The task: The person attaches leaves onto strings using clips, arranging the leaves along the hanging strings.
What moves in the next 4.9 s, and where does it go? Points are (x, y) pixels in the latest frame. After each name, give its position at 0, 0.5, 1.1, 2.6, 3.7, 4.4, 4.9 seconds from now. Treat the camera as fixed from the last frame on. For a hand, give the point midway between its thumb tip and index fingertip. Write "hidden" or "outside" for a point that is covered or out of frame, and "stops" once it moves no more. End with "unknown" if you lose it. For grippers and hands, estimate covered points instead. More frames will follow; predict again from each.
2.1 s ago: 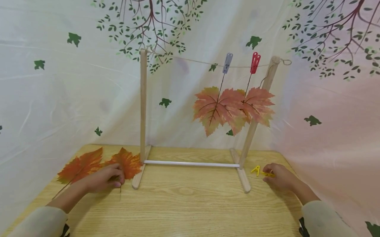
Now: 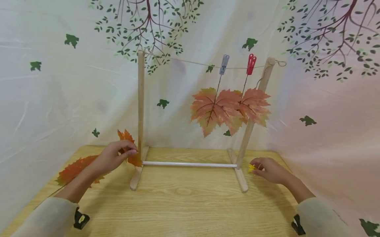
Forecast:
orange maple leaf: (130, 146) (137, 163) (149, 166) (167, 149) (168, 133) (175, 115) (184, 113)
yellow clothespin: (252, 168) (243, 165) (235, 160) (211, 142) (201, 98) (207, 79) (211, 67)
left hand: (137, 153) (138, 147) (151, 145) (173, 129) (176, 110) (182, 90) (189, 86)
right hand: (251, 169) (241, 166) (233, 161) (209, 144) (200, 100) (207, 81) (211, 68)

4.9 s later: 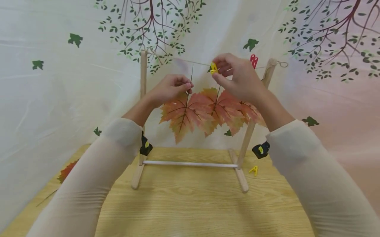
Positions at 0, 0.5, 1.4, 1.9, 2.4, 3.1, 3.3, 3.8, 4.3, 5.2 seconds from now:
yellow clothespin: (214, 68) (212, 58) (202, 53) (201, 52) (199, 57) (198, 60) stops
right hand: (214, 69) (211, 53) (203, 45) (201, 46) (200, 51) (199, 53) stops

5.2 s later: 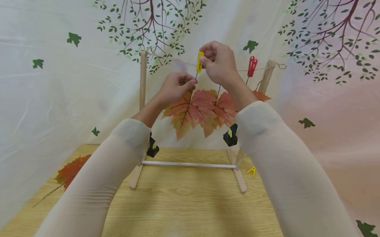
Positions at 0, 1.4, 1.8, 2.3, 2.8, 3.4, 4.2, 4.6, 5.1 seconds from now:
orange maple leaf: (71, 171) (71, 171) (71, 171) (71, 171) (71, 171) (71, 171) (71, 171) (71, 171) (89, 172)
left hand: (197, 83) (197, 85) (195, 85) (183, 80) (167, 87) (137, 107) (96, 144) (88, 162) (82, 179)
right hand: (201, 55) (201, 57) (202, 55) (210, 52) (250, 58) (278, 95) (266, 144) (255, 163) (250, 174)

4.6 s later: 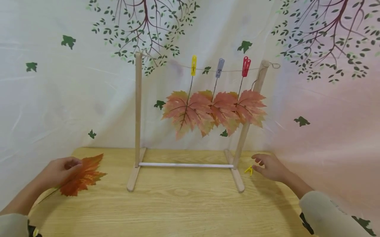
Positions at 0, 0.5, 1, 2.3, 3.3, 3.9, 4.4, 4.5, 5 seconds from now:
orange maple leaf: (84, 176) (83, 174) (99, 169) (103, 165) (105, 165) (106, 166) (106, 167) (106, 167) (92, 188)
yellow clothespin: (249, 170) (250, 171) (249, 171) (248, 171) (245, 172) (241, 171) (233, 171) (231, 171) (222, 169)
left hand: (84, 165) (78, 182) (97, 178) (111, 187) (120, 182) (120, 176) (121, 177) (122, 176) (125, 169)
right hand: (252, 163) (247, 174) (246, 174) (246, 174) (243, 175) (239, 173) (232, 173) (230, 172) (221, 171)

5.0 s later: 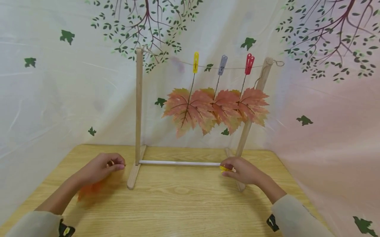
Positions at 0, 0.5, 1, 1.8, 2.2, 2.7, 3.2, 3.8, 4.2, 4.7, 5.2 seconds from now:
orange maple leaf: (93, 188) (118, 171) (124, 172) (145, 161) (151, 148) (158, 126) (161, 114) (165, 111) stops
yellow clothespin: (224, 169) (219, 165) (212, 159) (202, 138) (194, 123) (189, 92) (187, 63) (178, 45) (176, 46) stops
left hand: (125, 167) (131, 161) (142, 152) (158, 136) (162, 120) (166, 95) (168, 80) (173, 76) stops
right hand: (222, 170) (215, 167) (208, 161) (199, 142) (192, 126) (188, 96) (186, 65) (178, 42) (175, 40) (175, 43) (177, 42)

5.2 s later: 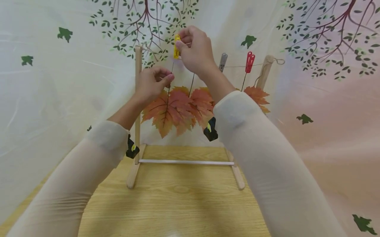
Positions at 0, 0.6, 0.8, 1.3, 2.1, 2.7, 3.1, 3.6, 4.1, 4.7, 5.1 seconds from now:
yellow clothespin: (177, 47) (176, 50) (176, 50) (176, 49) (172, 53) (172, 55) stops
left hand: (174, 76) (175, 73) (175, 72) (174, 75) (175, 73) (173, 71) (174, 70) (173, 71) (174, 70) (170, 66) (167, 67)
right hand: (177, 39) (176, 42) (177, 42) (177, 42) (173, 45) (173, 47) (172, 48) (172, 47) (172, 47) (174, 43) (181, 37)

